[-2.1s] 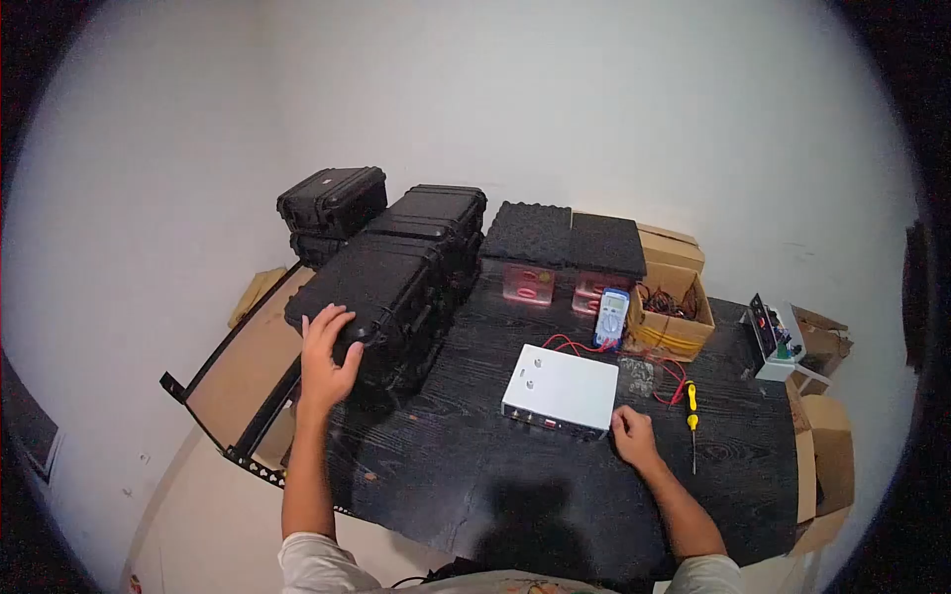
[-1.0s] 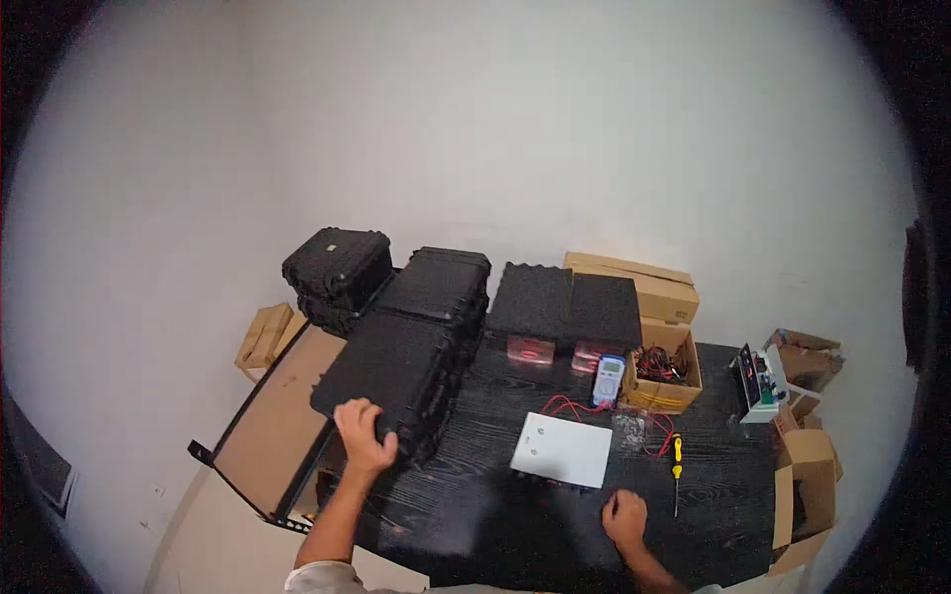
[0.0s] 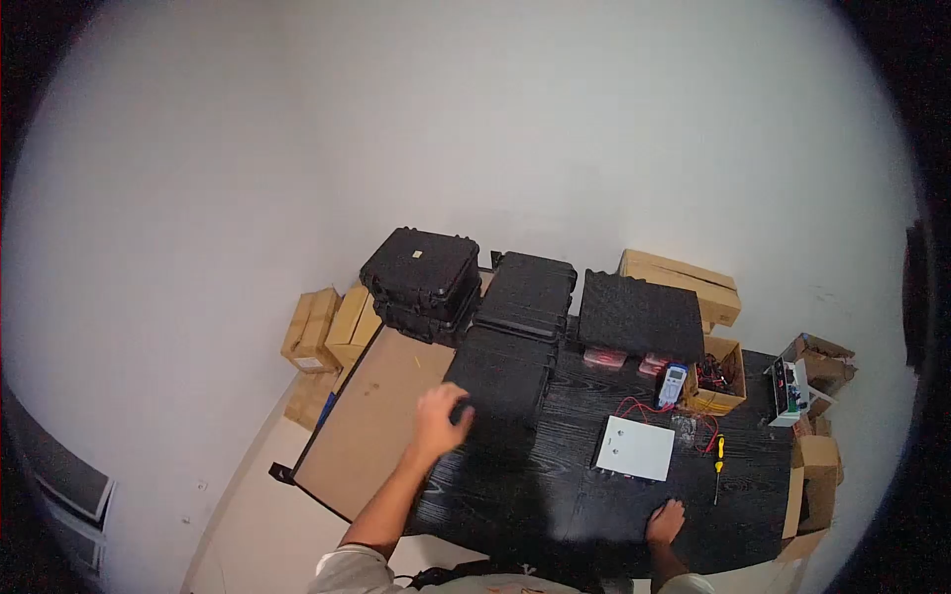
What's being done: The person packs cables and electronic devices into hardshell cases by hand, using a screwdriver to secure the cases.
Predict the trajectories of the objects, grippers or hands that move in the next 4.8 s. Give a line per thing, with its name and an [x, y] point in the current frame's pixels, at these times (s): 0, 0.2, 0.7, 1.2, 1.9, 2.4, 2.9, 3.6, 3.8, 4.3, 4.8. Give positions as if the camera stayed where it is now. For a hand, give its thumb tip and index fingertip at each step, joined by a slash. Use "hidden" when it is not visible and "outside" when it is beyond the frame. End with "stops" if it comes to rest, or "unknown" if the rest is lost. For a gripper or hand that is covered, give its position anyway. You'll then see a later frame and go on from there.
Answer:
black hardshell case with small label: [421, 266] [421, 266] [421, 266] [420, 268] [395, 307] [384, 327] [382, 326] [382, 323] [380, 320] [486, 360] [611, 469]
plain black hardshell case with handle: [425, 318] [425, 318] [425, 314] [425, 312] [403, 350] [391, 370] [401, 364] stops
left hand: [471, 412]/[464, 395] [435, 368]/[426, 359] [435, 351]/[418, 333] [425, 353]/[415, 337] [402, 394]/[393, 379] [399, 413]/[388, 402] [384, 393]/[367, 376] [360, 377]/[360, 374] [351, 369]/[350, 370] [437, 445]/[430, 450] [556, 536]/[555, 537]
right hand: [658, 512]/[669, 502] [622, 529]/[633, 512] [590, 523]/[614, 507] [588, 525]/[615, 506] [587, 524]/[613, 506] [587, 525]/[615, 505] [586, 524]/[616, 504] [587, 525]/[615, 504] [588, 527]/[616, 505] [597, 500]/[609, 483] [677, 492]/[646, 488]

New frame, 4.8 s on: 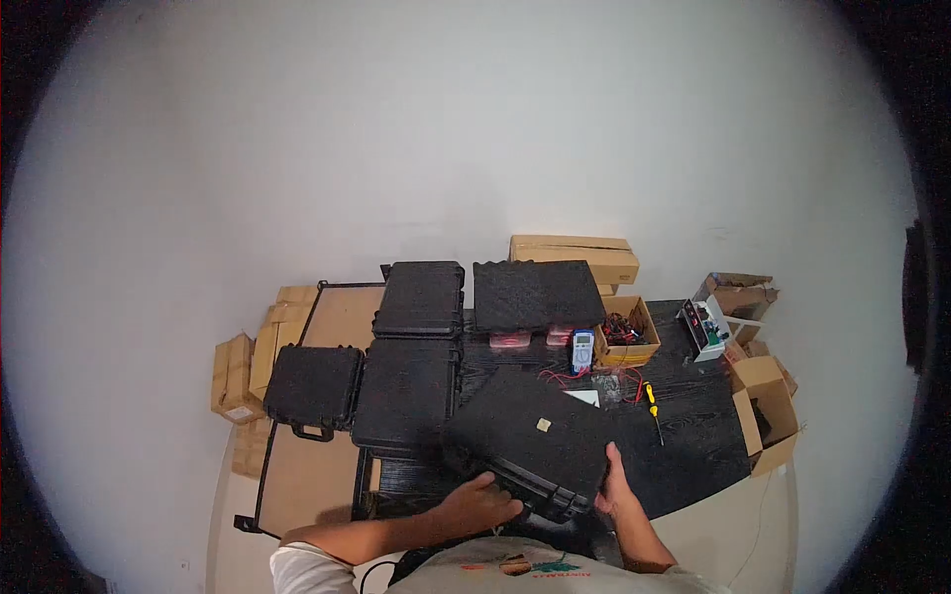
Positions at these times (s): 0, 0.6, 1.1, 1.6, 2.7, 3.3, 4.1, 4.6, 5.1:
black hardshell case with small label: [535, 438] [526, 465] [525, 469] [526, 468] [522, 474] [522, 474] [535, 475] [601, 466] [628, 454]
white electronic device box: [581, 398] [581, 398] [563, 415] [556, 402] stops
left hand: [505, 511]/[505, 511] [524, 524]/[526, 521] [525, 527]/[517, 530] [528, 529]/[524, 529] [523, 524]/[534, 516] [499, 484]/[498, 456] [514, 481]/[502, 452] [580, 473]/[574, 447] [605, 461]/[600, 438]
right hand: [609, 443]/[580, 447] [577, 456]/[565, 464] [579, 436]/[574, 444] [566, 416]/[561, 424] [555, 441]/[565, 427] [553, 441]/[564, 430] [566, 448]/[574, 425] [633, 441]/[640, 417] [650, 497]/[644, 465]

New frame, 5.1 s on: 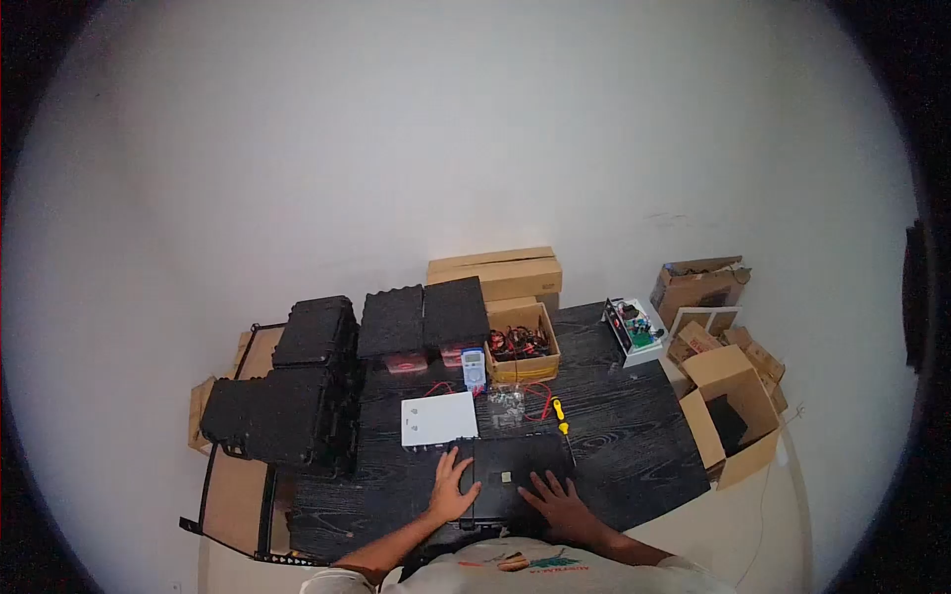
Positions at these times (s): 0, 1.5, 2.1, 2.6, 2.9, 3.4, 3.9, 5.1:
black hardshell case with small label: [508, 478] [507, 479] [500, 459] [504, 445] [502, 438] stops
flat black foam sheet: [455, 310] [455, 310] [455, 310] [455, 310] [455, 310] [454, 309] [452, 308] [504, 457]
left hand: [478, 485]/[470, 460] [460, 542]/[484, 510] [441, 394]/[444, 385] [469, 444]/[440, 420] [473, 454]/[446, 428] [472, 455]/[454, 431] [473, 456]/[455, 433] [446, 453]/[452, 433]
right hand: [539, 527]/[521, 491] [547, 535]/[522, 498] [557, 413]/[582, 380] [550, 400]/[565, 379] [523, 331]/[530, 311] [471, 329]/[480, 323] [476, 321]/[481, 312] [547, 429]/[543, 421]

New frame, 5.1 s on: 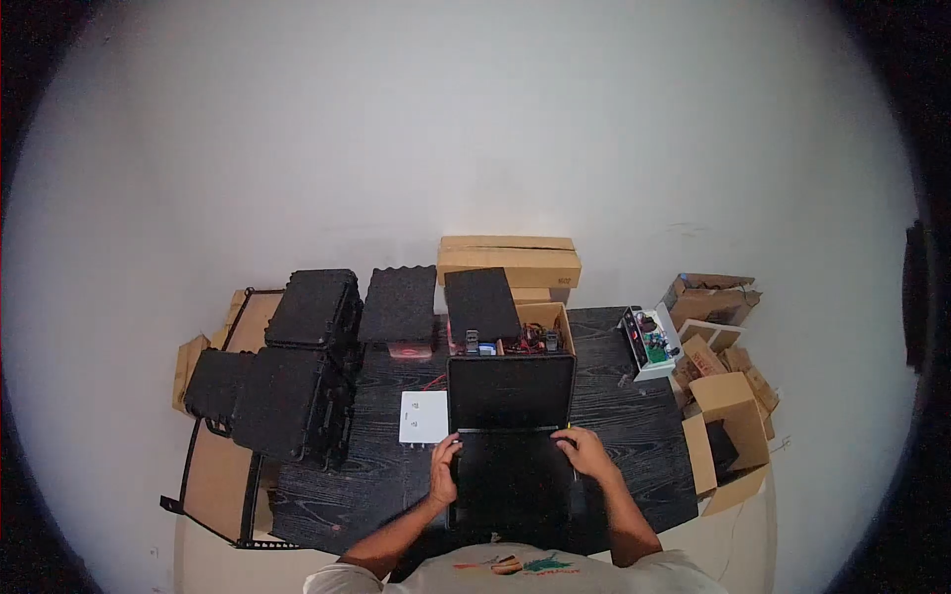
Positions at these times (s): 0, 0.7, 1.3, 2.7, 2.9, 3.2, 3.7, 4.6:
black egg-crate foam sheet: [398, 303] [398, 303] [398, 303] [395, 302] [394, 303] [394, 303] [392, 303] [382, 269]
left hand: [451, 463]/[458, 438] [488, 486]/[482, 472] stops
right hand: [558, 445]/[555, 436] [525, 495]/[522, 472] [512, 318]/[516, 302] [413, 324]/[429, 299] [414, 325]/[434, 298] [412, 320]/[439, 296] [410, 325]/[440, 303] [415, 278]/[419, 268]

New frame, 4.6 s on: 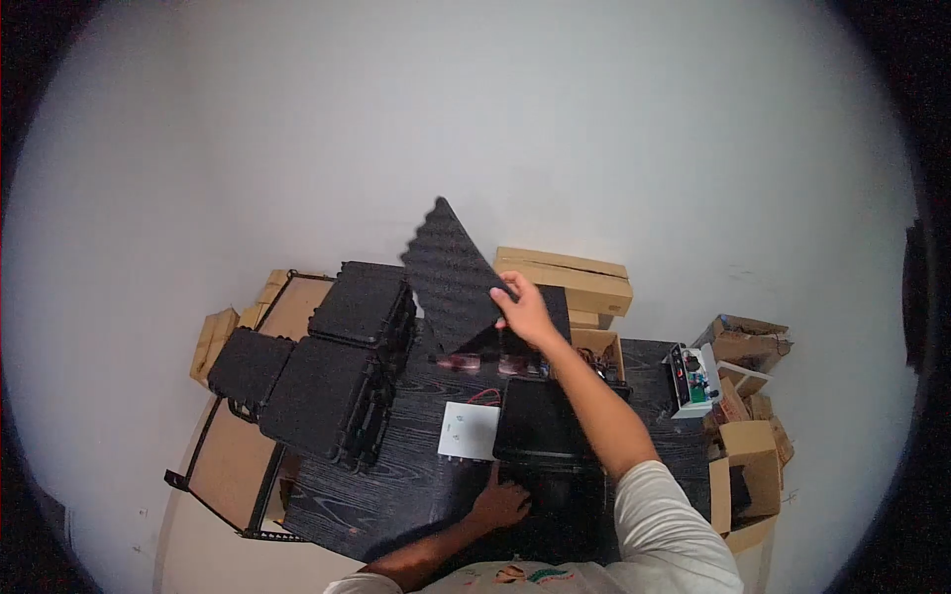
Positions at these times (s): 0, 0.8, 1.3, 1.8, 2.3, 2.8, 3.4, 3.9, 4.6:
black egg-crate foam sheet: [453, 276] [566, 427] [564, 423] [562, 422] stops
black foam frame insert: [740, 492] [740, 492] [740, 492] [740, 492] [740, 492] [740, 492] [740, 492] [723, 496] [763, 481]
left hand: [526, 507]/[522, 495] [521, 490]/[516, 458] [519, 487]/[512, 452] [530, 425]/[520, 387] [515, 449]/[507, 416] [513, 452]/[504, 422] [515, 484]/[512, 447] stops
right hand: [492, 291]/[495, 281] [618, 428]/[626, 404] [604, 434]/[623, 398] [606, 430]/[621, 390] [592, 465]/[605, 442] [598, 468]/[609, 449] [742, 488]/[743, 490] [711, 509]/[709, 514] [768, 497]/[769, 500]

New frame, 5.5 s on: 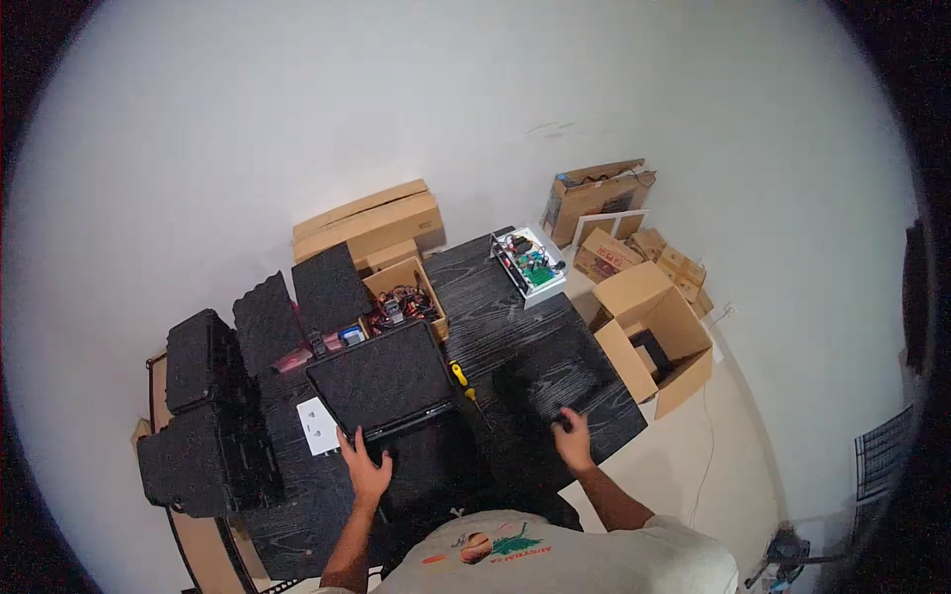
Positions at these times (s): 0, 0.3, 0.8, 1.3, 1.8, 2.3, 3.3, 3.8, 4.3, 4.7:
black foam frame insert: [550, 389] [540, 386] [553, 382] [416, 463] [408, 453] [408, 463] [422, 465] stops
left hand: [384, 456]/[358, 429] [385, 455]/[358, 428] [384, 453]/[356, 428] [340, 461]/[350, 439] [365, 455]/[335, 430] [358, 454]/[340, 429] [392, 471]/[373, 441] [384, 458]/[380, 447] stops
right hand: [556, 422]/[568, 404] [552, 366]/[545, 333] [562, 352]/[558, 329] [422, 426]/[412, 404] [400, 422]/[398, 399] [412, 429]/[405, 404] [451, 431]/[445, 418] [458, 433]/[449, 422] stops

